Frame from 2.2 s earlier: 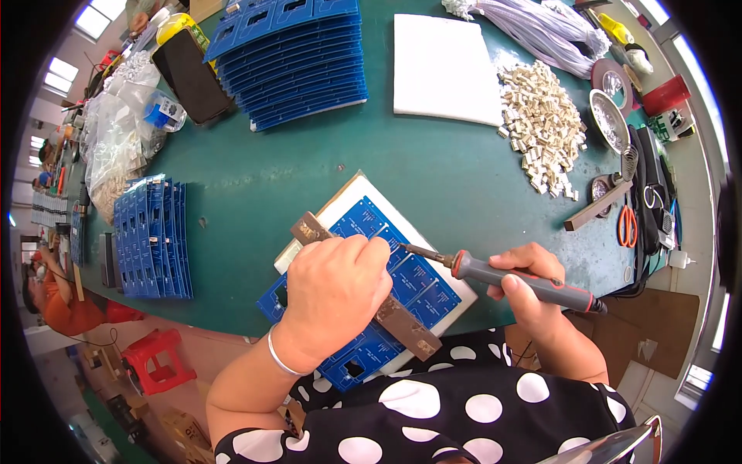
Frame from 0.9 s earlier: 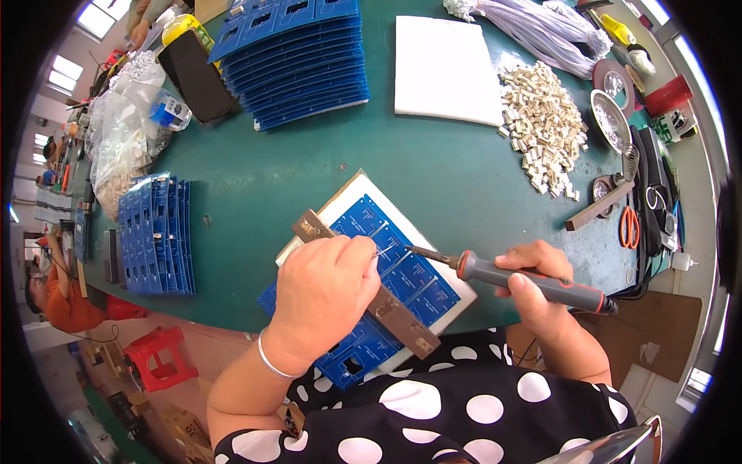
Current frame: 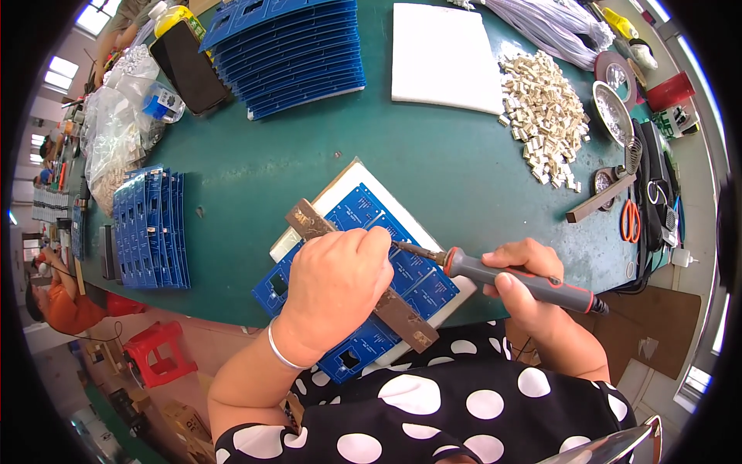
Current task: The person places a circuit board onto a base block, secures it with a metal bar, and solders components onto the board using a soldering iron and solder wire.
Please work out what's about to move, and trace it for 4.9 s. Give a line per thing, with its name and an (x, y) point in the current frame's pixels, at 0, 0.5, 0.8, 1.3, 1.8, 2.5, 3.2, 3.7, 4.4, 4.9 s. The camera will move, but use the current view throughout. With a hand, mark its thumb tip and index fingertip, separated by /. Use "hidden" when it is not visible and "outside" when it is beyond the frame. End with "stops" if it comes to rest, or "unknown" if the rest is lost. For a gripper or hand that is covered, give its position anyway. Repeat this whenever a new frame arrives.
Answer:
grey and red soldering iron: (493, 274) (496, 276) (501, 273) (496, 274) (494, 271) (521, 292) (514, 289) (512, 286) (518, 305) (514, 304)
thin solder wire: (393, 252) (363, 250) (373, 252) (391, 255) (388, 254) (412, 269) (411, 264) (408, 259) (413, 271) (416, 279)
left hand: (375, 255)/(371, 257) (347, 261)/(341, 259) (361, 260)/(356, 257) (374, 266)/(375, 263) (376, 262)/(376, 257) (388, 279)/(392, 278) (394, 276)/(396, 272) (389, 270)/(390, 266) unknown
right hand: (490, 281)/(486, 264) (492, 283)/(489, 267) (498, 278)/(493, 261) (494, 280)/(490, 264) (491, 275)/(487, 260) (523, 299)/(515, 281) (514, 294)/(508, 280) (511, 290)/(506, 277) (519, 311)/(512, 293) (515, 307)/(508, 292)

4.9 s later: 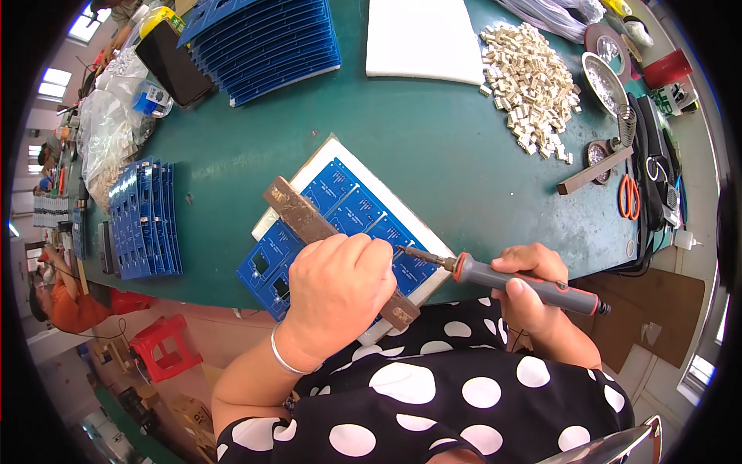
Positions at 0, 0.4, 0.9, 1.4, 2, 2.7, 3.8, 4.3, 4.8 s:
grey and red soldering iron: (501, 280) (498, 276) (512, 283) (518, 291) (512, 288) (524, 294) (514, 295) (522, 297) (580, 183)
thin solder wire: (397, 254) (394, 252) (360, 249) (415, 269) (414, 261) (406, 270) hidden hidden hidden
left hand: (372, 263)/(376, 263) (376, 254)/(377, 253) (350, 264)/(343, 262) (391, 279)/(395, 280) (398, 270)/(394, 271) (384, 276)/(390, 276) (405, 279)/(403, 285) (243, 246)/(241, 247) (167, 274)/(175, 290)
right hand: (502, 283)/(495, 267) (497, 280)/(492, 263) (513, 288)/(506, 271) (523, 298)/(517, 281) (515, 293)/(509, 276) (525, 300)/(520, 283) (516, 302)/(510, 286) (525, 305)/(520, 289) (605, 202)/(594, 203)

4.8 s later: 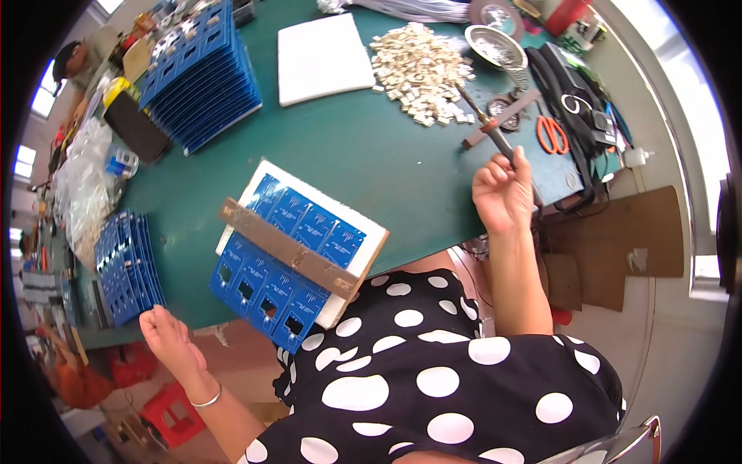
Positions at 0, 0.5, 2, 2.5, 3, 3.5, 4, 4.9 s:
grey and red soldering iron: (501, 142) (507, 126) (514, 133) stops
long rusty metal bar: (286, 249) (286, 249) (409, 165) (395, 179) stops
blue circuit board panel: (284, 259) (286, 261) (77, 278) (118, 268) stops
blue circuit board panel: (185, 49) (185, 49) (185, 49) (185, 49) (185, 49) (185, 49) (185, 49) (219, 278)
white foam and cardboard base block: (300, 241) (300, 241) (300, 241) (303, 236) (269, 167) outside (208, 24) (197, 224)
left hand: (153, 305)/(162, 319) (237, 316)/(261, 321) (104, 304)/(104, 296) (126, 312)/(111, 297) (83, 300)/(79, 284) (111, 45)/(129, 50) (154, 61)/(155, 72) (181, 275)/(182, 230)
right hand: (521, 144)/(510, 149) (528, 131)/(502, 132) (407, 160)/(390, 122) (384, 275)/(343, 241) (371, 176)/(357, 141) outside outside (225, 192)/(252, 164)

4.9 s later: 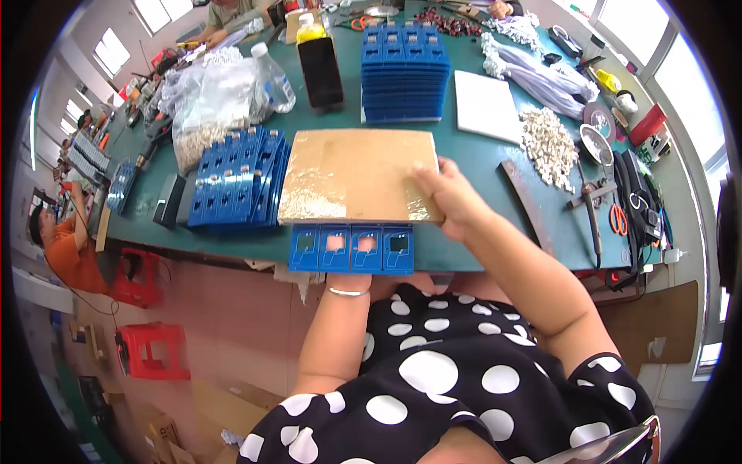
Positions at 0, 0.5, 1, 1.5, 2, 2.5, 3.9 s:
grey and red soldering iron: (590, 209) (590, 209) (590, 209) (590, 209) (590, 209) (590, 209) (484, 254)
thin solder wire: (304, 291) (345, 272) (381, 254) (370, 263) (370, 264) hidden hidden
long rusty metal bar: (530, 205) (530, 205) (530, 205) (530, 205) (472, 211) (459, 219) (449, 206)
blue circuit board panel: (352, 230) (385, 199) (460, 240) (436, 259) (431, 262) (440, 251) (440, 251)
white foam and cardboard base block: (361, 176) (419, 143) (464, 224) (442, 239) stops
left hand: (341, 202)/(351, 171) (380, 146)/(412, 122) (484, 249)/(497, 220) (464, 279)/(482, 256) (464, 282)/(482, 259) (434, 267)/(436, 255) (457, 291)/(459, 277)
right hand: (413, 161)/(426, 157) (415, 153)/(426, 116) (490, 269)/(490, 236) (531, 253)/(539, 234) (498, 252)/(498, 229) (471, 264)/(475, 230) (467, 285)/(474, 268)

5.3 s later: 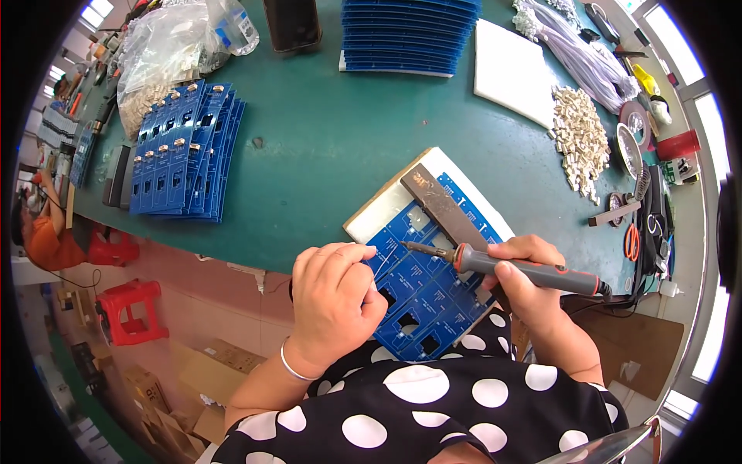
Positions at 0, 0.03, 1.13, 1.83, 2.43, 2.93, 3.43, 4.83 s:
grey and red soldering iron: (501, 266) (501, 265) (489, 258) (498, 279) (491, 261) (500, 281) (494, 281) (518, 301)
thin solder wire: (384, 262) (384, 262) (383, 249) (390, 267) (383, 249) (392, 268) (391, 266) (410, 279)
left hand: (362, 284)/(363, 281) (362, 284)/(363, 282) (369, 273)/(369, 265) (368, 284)/(370, 280) (369, 265)/(367, 263) (373, 286)/(371, 284) (375, 279)/(373, 277) (393, 287)/(394, 292)
right hand: (490, 269)/(488, 253) (489, 268)/(487, 253) (476, 260)/(474, 245) (488, 285)/(485, 264) (479, 265)/(479, 248) (488, 288)/(487, 269) (483, 290)/(480, 271) (504, 306)/(506, 285)

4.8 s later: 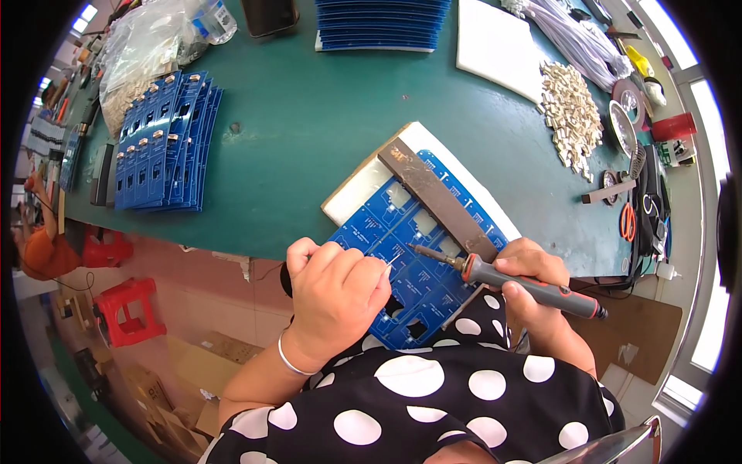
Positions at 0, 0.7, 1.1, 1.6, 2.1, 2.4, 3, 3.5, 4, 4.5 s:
grey and red soldering iron: (508, 281) (500, 276) (498, 273) (498, 269) (503, 275) (512, 290) (502, 297) (500, 291) (504, 291) (519, 305)
thin solder wire: (393, 260) (394, 253) (394, 251) (395, 248) (345, 252) (391, 271) (396, 273) (395, 265) (400, 268) (418, 286)
left hand: (376, 269)/(377, 274) (381, 259)/(377, 269) (381, 257)/(377, 267) (382, 249)/(378, 258) (342, 266)/(338, 252) (368, 283)/(369, 281) (377, 285)/(376, 293) (382, 278)/(376, 288) (377, 278)/(381, 276) (398, 295)/(396, 304)
right hand: (494, 287)/(496, 265) (485, 287)/(488, 265) (485, 281)/(487, 259) (485, 278)/(485, 256) (492, 280)/(492, 262) (500, 300)/(502, 278) (489, 305)/(490, 284) (484, 302)/(487, 279) (488, 300)/(492, 281) (509, 312)/(510, 293)

